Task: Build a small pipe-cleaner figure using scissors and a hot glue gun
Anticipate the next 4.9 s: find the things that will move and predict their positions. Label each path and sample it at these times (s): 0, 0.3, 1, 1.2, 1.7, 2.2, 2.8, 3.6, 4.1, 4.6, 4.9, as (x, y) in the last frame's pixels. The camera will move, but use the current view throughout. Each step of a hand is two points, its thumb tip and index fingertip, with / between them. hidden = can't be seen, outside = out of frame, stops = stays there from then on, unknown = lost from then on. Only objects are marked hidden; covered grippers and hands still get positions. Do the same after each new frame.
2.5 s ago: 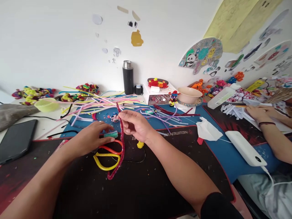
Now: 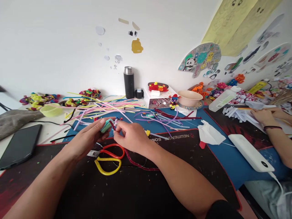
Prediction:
dark red pipe cleaner: (128, 156) (128, 156) (127, 157) (127, 158) (127, 157) (128, 157) (130, 157) (127, 158) (125, 162) stops
teal and pink pipe-cleaner bundle: (106, 127) (106, 127) (106, 128) (106, 129) (106, 128) (104, 129) (102, 130) (100, 130) (104, 131) stops
left hand: (107, 119)/(112, 123) (108, 120)/(111, 123) (110, 121)/(112, 122) (111, 122)/(112, 122) (111, 121)/(112, 123) (110, 121)/(109, 125) (109, 121)/(107, 128) (108, 120)/(109, 124) (112, 123)/(112, 124) (111, 123)/(111, 128) (111, 124)/(112, 128)
right hand: (115, 133)/(118, 135) (115, 134)/(118, 135) (115, 134)/(116, 136) (114, 134)/(117, 136) (113, 135)/(116, 136) (112, 134)/(115, 136) (112, 134)/(115, 135) (108, 133)/(113, 135) stops

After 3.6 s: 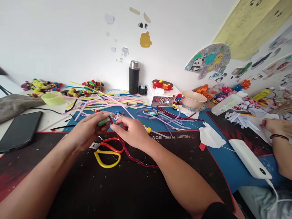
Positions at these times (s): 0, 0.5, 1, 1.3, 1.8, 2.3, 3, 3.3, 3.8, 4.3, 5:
teal and pink pipe-cleaner bundle: (104, 122) (107, 124) (106, 123) (106, 125) (105, 125) (105, 126) (105, 127) (105, 127) (106, 127) (109, 123) (109, 122)
left hand: (111, 113)/(111, 117) (115, 116)/(115, 118) (114, 117)/(113, 122) (114, 118)/(114, 122) (113, 119)/(112, 123) (112, 120)/(111, 124) (112, 121)/(113, 125) (113, 120)/(112, 125) (114, 121)/(112, 127) (114, 119)/(115, 112) (116, 126)/(118, 117)
right hand: (110, 126)/(114, 129) (111, 127)/(115, 132) (112, 127)/(116, 132) (111, 127)/(117, 132) (112, 126)/(118, 131) (111, 127)/(119, 130) (110, 128)/(115, 125) (111, 129)/(113, 123) (112, 129)/(114, 124) (112, 125)/(116, 122) (113, 124)/(117, 122)

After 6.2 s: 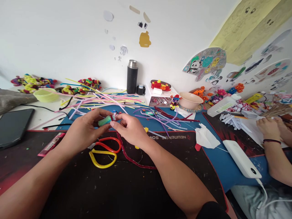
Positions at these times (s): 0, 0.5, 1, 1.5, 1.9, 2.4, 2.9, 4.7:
dark red pipe cleaner: (124, 151) (126, 151) (130, 149) (130, 150) (129, 149) (128, 147) (128, 146) (127, 149)
left hand: (112, 123)/(111, 116) (110, 121)/(106, 114) (111, 119)/(106, 115) (110, 120)/(106, 113) (109, 120)/(107, 114) (109, 119)/(108, 115) (107, 119)/(108, 116) (107, 113)/(106, 112)
right hand: (109, 123)/(113, 122) (110, 123)/(113, 128) (111, 121)/(114, 128) (110, 121)/(114, 128) (110, 121)/(113, 126) (109, 120)/(112, 126) (109, 119)/(110, 125) (109, 120)/(113, 120)

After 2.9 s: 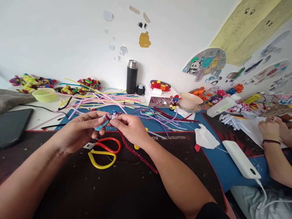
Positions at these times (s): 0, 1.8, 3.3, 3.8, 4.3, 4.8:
left hand: (106, 120)/(107, 116) (106, 113)/(106, 112) (112, 122)/(110, 111) (110, 120)/(108, 109) stops
right hand: (109, 120)/(109, 125) (108, 121)/(112, 120) (107, 120)/(112, 119) (108, 121)/(112, 119) (107, 121)/(114, 124) (108, 120)/(115, 124)

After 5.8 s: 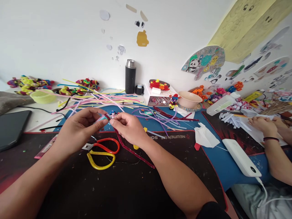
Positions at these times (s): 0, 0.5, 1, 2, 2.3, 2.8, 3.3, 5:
dark red pipe cleaner: (125, 147) (120, 148) (122, 143) (131, 140) (131, 140) (133, 142) (135, 144) (136, 146)
teal and pink pipe-cleaner bundle: (101, 120) (101, 119) (98, 118) (98, 120) (98, 121) (99, 122) (100, 123) (104, 126)
left hand: (110, 119)/(107, 115) (110, 119)/(106, 116) (107, 118)/(102, 114) (106, 116)/(101, 113) (106, 115)/(101, 113) (103, 117)/(102, 112) (103, 119)/(104, 115) (103, 114)/(101, 112)

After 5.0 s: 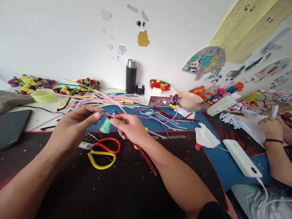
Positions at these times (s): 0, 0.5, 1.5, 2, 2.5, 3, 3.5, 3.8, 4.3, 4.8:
teal and pink pipe-cleaner bundle: (105, 126) (105, 128) (106, 122) (106, 121) (103, 120) (101, 118) (102, 119) (102, 120) (102, 121) (103, 123)
left hand: (104, 114)/(102, 112) (110, 116)/(106, 118) (117, 126)/(112, 114) (114, 123)/(110, 115) (112, 121)/(108, 115) (111, 119)/(106, 114) (112, 118)/(106, 114) (111, 118)/(106, 114) (108, 118)/(105, 113) (106, 120)/(105, 115)

